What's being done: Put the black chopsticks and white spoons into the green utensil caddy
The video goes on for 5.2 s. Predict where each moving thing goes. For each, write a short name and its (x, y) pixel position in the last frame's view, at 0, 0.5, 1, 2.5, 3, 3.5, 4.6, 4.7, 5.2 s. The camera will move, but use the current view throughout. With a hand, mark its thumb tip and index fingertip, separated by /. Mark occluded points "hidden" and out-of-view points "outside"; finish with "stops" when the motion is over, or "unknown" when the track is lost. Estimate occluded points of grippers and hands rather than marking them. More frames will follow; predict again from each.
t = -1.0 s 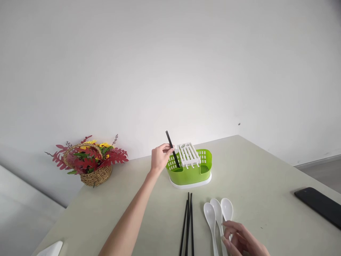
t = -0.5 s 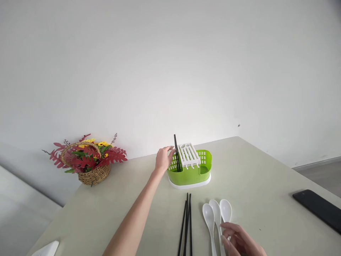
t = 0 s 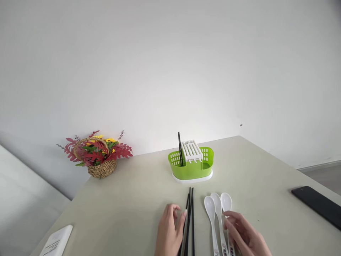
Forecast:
pair of black chopsticks: (186, 223) (186, 223) (185, 226) (161, 172) (167, 174) (176, 179) (186, 166) (184, 149) (179, 153)
left hand: (183, 211)/(181, 213) (183, 232)/(181, 232) (185, 236)/(181, 232) (162, 183)/(162, 180) (167, 185)/(168, 183) (174, 191)/(176, 187) (179, 198)/(181, 202) stops

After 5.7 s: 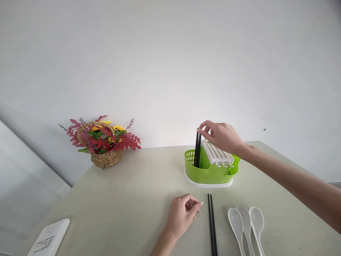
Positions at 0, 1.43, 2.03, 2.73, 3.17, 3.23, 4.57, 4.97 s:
pair of black chopsticks: (212, 225) hidden (202, 189) (205, 195) (207, 207) (207, 214) (180, 140) (192, 147)
left hand: (202, 203)/(201, 209) (183, 188)/(181, 192) (207, 209)/(212, 209) (211, 216)/(214, 219) (203, 208)/(201, 194) (203, 203)/(200, 189) (180, 129)/(173, 128) (199, 138)/(193, 139)

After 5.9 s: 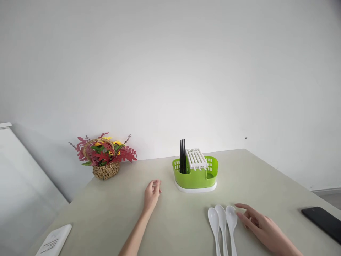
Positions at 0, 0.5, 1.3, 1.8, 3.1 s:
white spoon: (232, 225) (233, 233) (199, 168) (180, 170) (187, 172)
left hand: (161, 180)/(161, 184) (162, 201)/(164, 208) (161, 207)/(164, 215) (163, 208)/(166, 217) (167, 209)/(169, 218)
right hand: (239, 214)/(235, 211) (231, 215)/(242, 225) (214, 160)/(217, 162) (187, 169)/(184, 167) (235, 230)/(241, 230)

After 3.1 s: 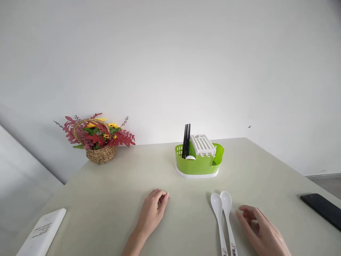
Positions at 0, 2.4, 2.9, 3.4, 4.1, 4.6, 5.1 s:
white spoon: (227, 213) (177, 150) (180, 153) (189, 156) stops
white spoon: (218, 214) (218, 214) (218, 214) (218, 214) (224, 252) (218, 209) (206, 137)
left hand: (168, 194)/(169, 202) (163, 154)/(180, 147) (169, 163)/(187, 150) (181, 147)/(187, 139) (223, 209)/(220, 191) unknown

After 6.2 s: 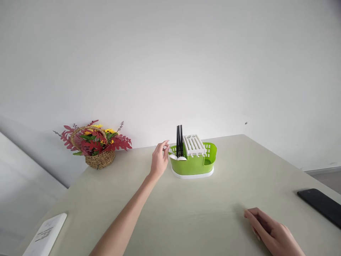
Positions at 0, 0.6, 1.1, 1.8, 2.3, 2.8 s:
green utensil caddy: (193, 161) (193, 161) (193, 161) (194, 163) (212, 159) (227, 153)
white spoon: (169, 150) (162, 162) stops
left hand: (168, 148)/(170, 142) (155, 154)/(156, 154) (158, 183)/(161, 185) (157, 196)/(162, 199) (158, 197)/(163, 199) (160, 195)/(164, 199)
right hand: (245, 218)/(248, 226) (245, 218)/(248, 227) (216, 193)/(215, 179) (203, 174)/(208, 167) (222, 167)/(226, 160) (236, 160)/(240, 154)

